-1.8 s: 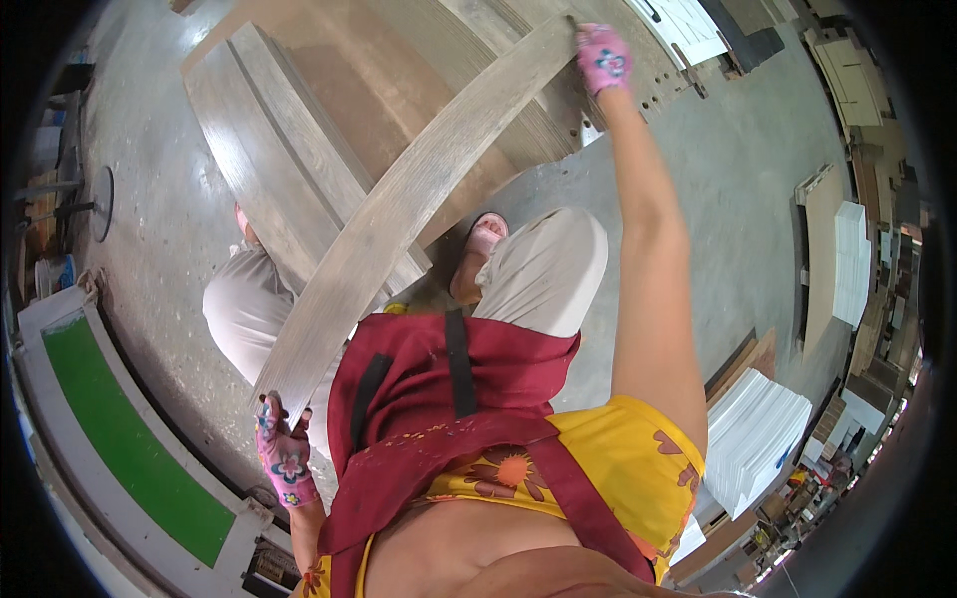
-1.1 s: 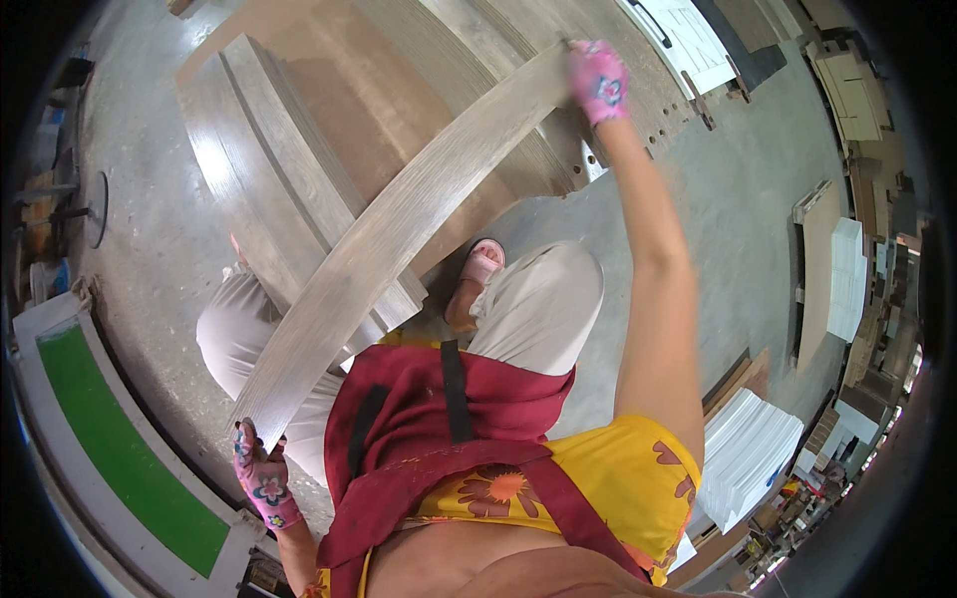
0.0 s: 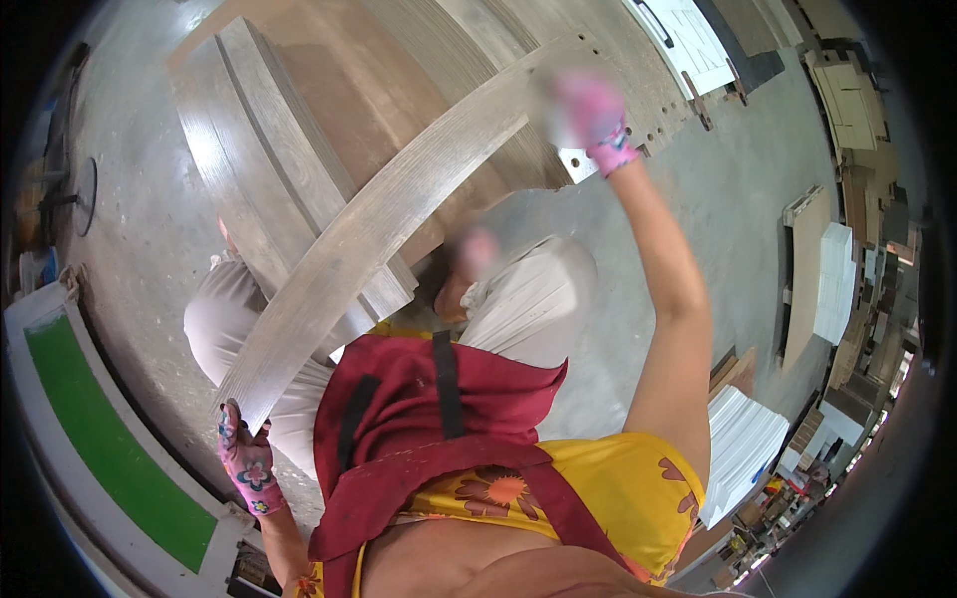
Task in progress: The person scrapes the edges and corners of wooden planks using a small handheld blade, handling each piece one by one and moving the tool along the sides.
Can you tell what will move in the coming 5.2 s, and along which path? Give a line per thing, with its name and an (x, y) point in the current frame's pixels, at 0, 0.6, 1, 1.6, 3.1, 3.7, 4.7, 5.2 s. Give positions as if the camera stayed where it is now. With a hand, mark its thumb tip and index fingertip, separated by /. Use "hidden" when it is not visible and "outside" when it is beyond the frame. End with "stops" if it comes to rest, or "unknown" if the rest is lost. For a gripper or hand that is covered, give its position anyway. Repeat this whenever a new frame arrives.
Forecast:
grey wood-grain plank with drilled holes: (366, 224) (365, 228) (366, 231) (371, 228) (385, 253) (417, 277) (431, 224) (429, 218)
small dark scraper blade: (558, 56) (575, 46) (557, 56) (452, 90) (269, 399) (572, 166) (627, 56) (366, 297)
left hand: (224, 413)/(229, 400) (223, 410)/(227, 398) (225, 409)/(229, 396) (227, 412)/(232, 401) (238, 416)/(262, 396) (305, 461)/(286, 393) (242, 415)/(249, 396) (245, 406)/(250, 397)
right hand: (559, 95)/(556, 72) (583, 73)/(578, 49) (572, 82)/(552, 63) (465, 123)/(461, 116) (318, 392)/(297, 382) (560, 192)/(563, 169) (634, 62)/(636, 55) (415, 289)/(402, 278)

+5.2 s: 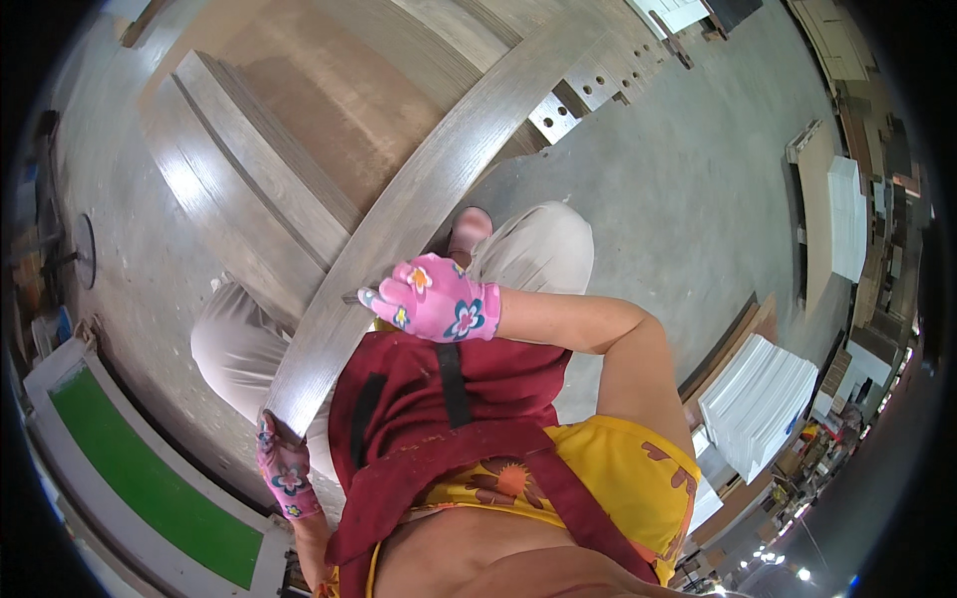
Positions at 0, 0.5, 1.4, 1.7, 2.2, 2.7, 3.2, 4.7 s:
grey wood-grain plank with drilled holes: (416, 206) (405, 222) (319, 392) (335, 362) (332, 383) (311, 335) (239, 251) (275, 275)
small dark scraper blade: (354, 298) (597, 10) (378, 233) (297, 435) (597, 102) (374, 139) (274, 171) (513, 120)
left hand: (263, 420)/(267, 410) (280, 428)/(275, 413) (245, 448)/(281, 415) (239, 443)/(272, 412) (290, 430)/(286, 398) (358, 459)/(346, 416) (366, 341)/(359, 321) (270, 295)/(241, 291)
right hand: (402, 283)/(386, 273) (609, 18)/(610, 11) (382, 259)/(378, 243) (328, 419)/(319, 416) (610, 121)/(605, 118) (407, 179)/(376, 156) (285, 171)/(283, 170) (521, 129)/(523, 125)

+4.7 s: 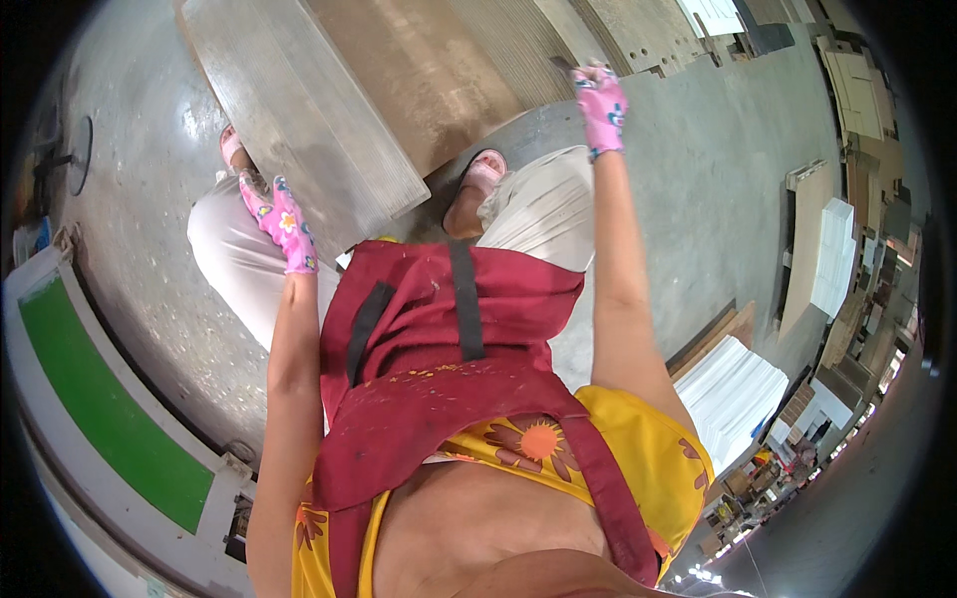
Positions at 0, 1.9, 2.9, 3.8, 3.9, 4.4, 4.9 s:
grey wood-grain plank with drilled holes: (262, 117) (389, 60) (478, 120) (481, 113) (480, 111) (455, 111) (456, 104)
small dark scraper blade: (564, 66) (418, 88) hidden (368, 242) (400, 267) (385, 179) (405, 146)
left hand: (285, 181)/(254, 175) (387, 293)/(367, 201) (323, 238)/(395, 210) (309, 224)/(381, 194) (309, 226)/(381, 199) (296, 250)/(361, 219) (314, 303)/(316, 290)
right hand: (570, 74)/(571, 72) (431, 101)/(421, 95) (464, 147)/(467, 143) (426, 236)/(406, 226) (429, 266)/(409, 259) (428, 186)/(423, 178) (458, 134)/(453, 128)

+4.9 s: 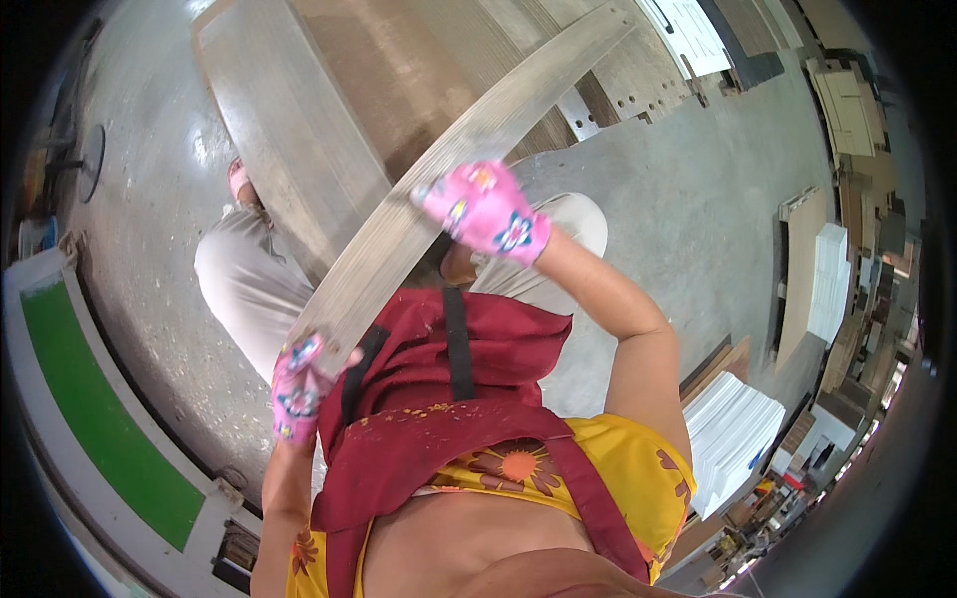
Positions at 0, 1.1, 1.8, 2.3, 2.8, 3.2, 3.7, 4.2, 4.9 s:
grey wood-grain plank with drilled holes: (456, 152) (416, 178) (422, 171) (427, 169) (414, 188) (413, 190) (421, 179) (417, 185) (411, 195)
small dark scraper blade: (405, 196) (568, 41) (624, 45) (656, 50) (614, 128) (460, 111) (503, 119) (583, 89) (659, 70)
left hand: (314, 340)/(317, 327) (242, 339)/(249, 331) (243, 329)/(250, 325) (264, 350)/(262, 325) (210, 343)/(179, 312) (223, 347)/(212, 312) (226, 320)/(218, 297) stops
right hand: (455, 186)/(450, 180) (581, 48)/(580, 46) (617, 54)/(617, 52) (656, 60)/(658, 58) (611, 147)/(614, 137) (487, 140)/(485, 132) (560, 112)/(555, 107) (617, 71)/(616, 65) (658, 77)/(660, 76)

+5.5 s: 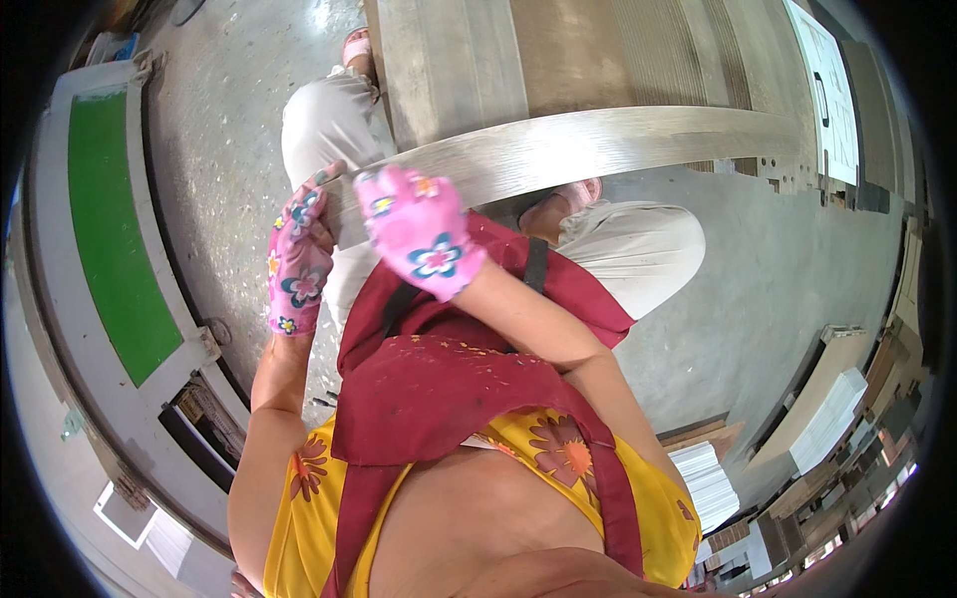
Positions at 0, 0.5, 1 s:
grey wood-grain plank with drilled holes: (556, 149) (524, 159) (547, 161)
small dark scraper blade: (351, 179) (551, 132) (761, 146)
left hand: (313, 189)/(334, 171) (292, 179)/(359, 166) (317, 199)/(350, 179)
right hand: (392, 211)/(392, 191) (561, 151)/(566, 141) (753, 156)/(754, 159)

